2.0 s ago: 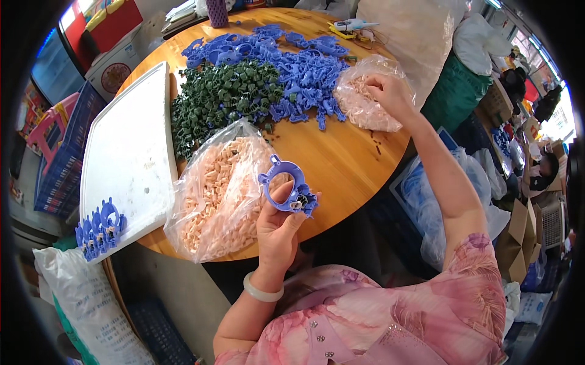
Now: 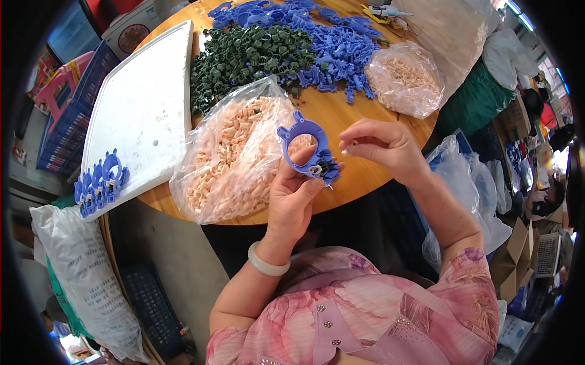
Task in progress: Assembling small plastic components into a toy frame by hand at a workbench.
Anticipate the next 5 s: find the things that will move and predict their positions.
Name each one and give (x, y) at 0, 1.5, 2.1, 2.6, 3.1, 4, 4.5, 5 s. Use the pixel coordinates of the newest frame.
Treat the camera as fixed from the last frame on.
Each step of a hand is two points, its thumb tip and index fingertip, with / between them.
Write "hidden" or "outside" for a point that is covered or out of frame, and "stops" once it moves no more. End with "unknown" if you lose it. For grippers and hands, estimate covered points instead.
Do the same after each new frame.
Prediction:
blue ring-shaped toy frame: (310, 152) (321, 161) (322, 161) (321, 159) (335, 162) (346, 149) (339, 165) (340, 163)
small peach plastic peg: (345, 151) (329, 163) (330, 164) (330, 164) (346, 171) hidden hidden hidden
left hand: (320, 180)/(313, 146) (333, 189)/(317, 154) (334, 191)/(320, 158) (332, 192)/(319, 154) (331, 187)/(338, 159) (340, 181)/(359, 153) (322, 162)/(326, 140) (317, 157)/(320, 140)
right hand: (353, 151)/(344, 143) (338, 168)/(343, 165) (340, 171)/(344, 169) (339, 171)/(340, 167) (339, 135)/(330, 130) (351, 146)/(345, 141) (342, 148)/(347, 154) (347, 130)/(349, 137)

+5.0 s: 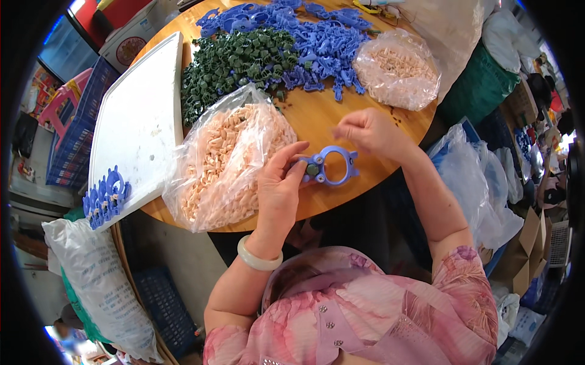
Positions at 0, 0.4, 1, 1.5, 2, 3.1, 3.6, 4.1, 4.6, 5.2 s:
small blue toy limb: (338, 91) (338, 100) (345, 137) (344, 130) (318, 157) (320, 159) (321, 160) (324, 155) stops
right hand: (336, 131)/(340, 137) (342, 106)/(339, 98) (339, 133)/(336, 128) (348, 136)/(342, 127) (329, 150)/(325, 149) (336, 161)/(327, 149) (337, 160)/(330, 148) (357, 91)/(360, 82) (354, 133)/(345, 129) (352, 139)/(345, 128)

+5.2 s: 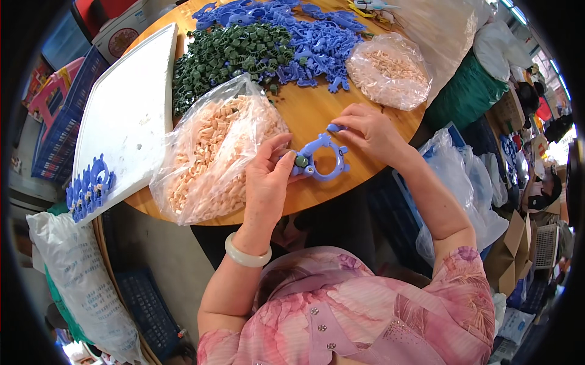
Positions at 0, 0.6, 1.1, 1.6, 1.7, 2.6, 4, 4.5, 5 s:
blue ring-shaped toy frame: (319, 161) (317, 160) (317, 156) (316, 157) (316, 157) (318, 159) (315, 150) (102, 146) (117, 166)
small blue toy limb: (335, 128) (334, 156) (320, 165) (318, 167) (318, 166) (315, 167) hidden hidden hidden
left hand: (290, 153)/(290, 136) (291, 150)/(293, 137) (295, 151)/(295, 136) (298, 152)/(295, 139) (298, 152)/(295, 139) (299, 152)/(297, 136) (299, 175)/(293, 144) (104, 161)/(89, 157) (124, 177)/(106, 174)
right hand: (343, 134)/(336, 123) (347, 160)/(330, 143) (329, 175)/(323, 161) (328, 175)/(325, 165) (329, 175)/(327, 164) (329, 174)/(327, 164) (345, 149)/(348, 134) (341, 137)/(335, 125) (338, 140)/(334, 134)

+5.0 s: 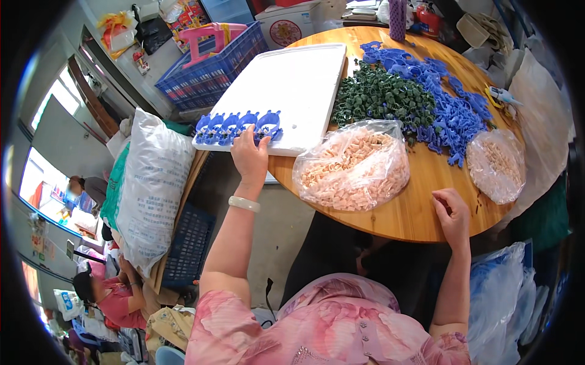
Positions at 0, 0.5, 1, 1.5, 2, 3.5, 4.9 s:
blue ring-shaped toy frame: hidden hidden hidden (430, 78) (424, 153) (404, 187) (405, 189)
dark green plastic insert: hidden hidden hidden hidden hidden (419, 168) (433, 196)
left hand: (267, 138)/(253, 127) (269, 143)/(260, 131) (408, 233)/(417, 219) (407, 226)/(416, 214) (411, 175)/(415, 162) (393, 190)/(406, 181) (398, 193)/(407, 180)
right hand: (438, 201)/(438, 195) (437, 199)/(435, 194) (443, 100)/(444, 97) (436, 86)/(441, 90) (430, 180)/(437, 173) (439, 167)/(438, 165) (431, 204)/(438, 196)

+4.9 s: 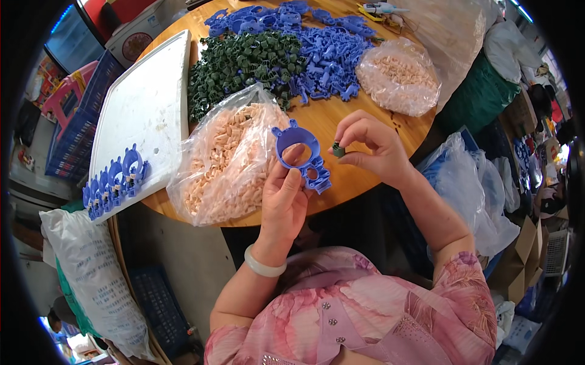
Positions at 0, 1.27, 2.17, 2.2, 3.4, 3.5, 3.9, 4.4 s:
blue ring-shaped toy frame: (302, 157) (303, 158) (303, 157) (302, 158) (312, 159) (311, 159) (318, 163) (288, 199)
dark green plastic insert: (338, 151) (341, 148) (344, 146) (344, 147) (320, 180) (321, 180) (324, 182) (296, 221)
left hand: (294, 168)/(300, 145) (305, 177)/(300, 147) (301, 177)/(300, 146) (301, 176)/(300, 146) (308, 179)/(307, 147) (307, 177)/(308, 147) (307, 177)/(315, 150) (275, 219)/(289, 181)
right hand: (340, 160)/(345, 147) (349, 155)/(347, 149) (351, 150)/(353, 146) (352, 152)/(352, 147) (337, 191)/(327, 183) (334, 190)/(326, 181) (329, 143)/(324, 137) (242, 130)/(235, 125)

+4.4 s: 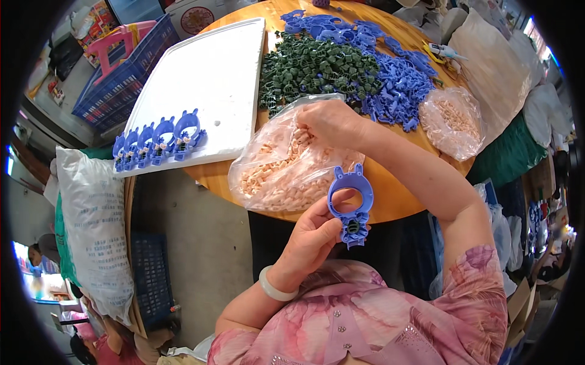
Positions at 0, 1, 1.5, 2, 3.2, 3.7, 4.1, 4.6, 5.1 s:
blue ring-shaped toy frame: (351, 205) (367, 182) (366, 184) (366, 188) (368, 194) (367, 188) (376, 177) stops
dark green plastic insert: (353, 226) (376, 198) (377, 200) (378, 201) (378, 204) (381, 199) stops
small peach plastic peg: hidden (392, 172) (372, 201) (372, 206) (371, 210) (371, 207) (377, 194) stops
left hand: (340, 220)/(351, 190) (368, 201)/(367, 168) (374, 212)/(368, 170) (372, 216)/(365, 174) (373, 221)/(364, 176) (375, 215)/(365, 173) (375, 194)/(374, 168) (374, 191)/(376, 169) (374, 189)/(377, 169)
right hand: (309, 131)/(303, 124) (402, 174)/(397, 169) (383, 206)/(382, 200) (379, 211)/(380, 200) (381, 215)/(385, 209) (379, 211)/(380, 206) (426, 141)/(424, 139) (436, 117)/(434, 109) (445, 117)/(445, 116)

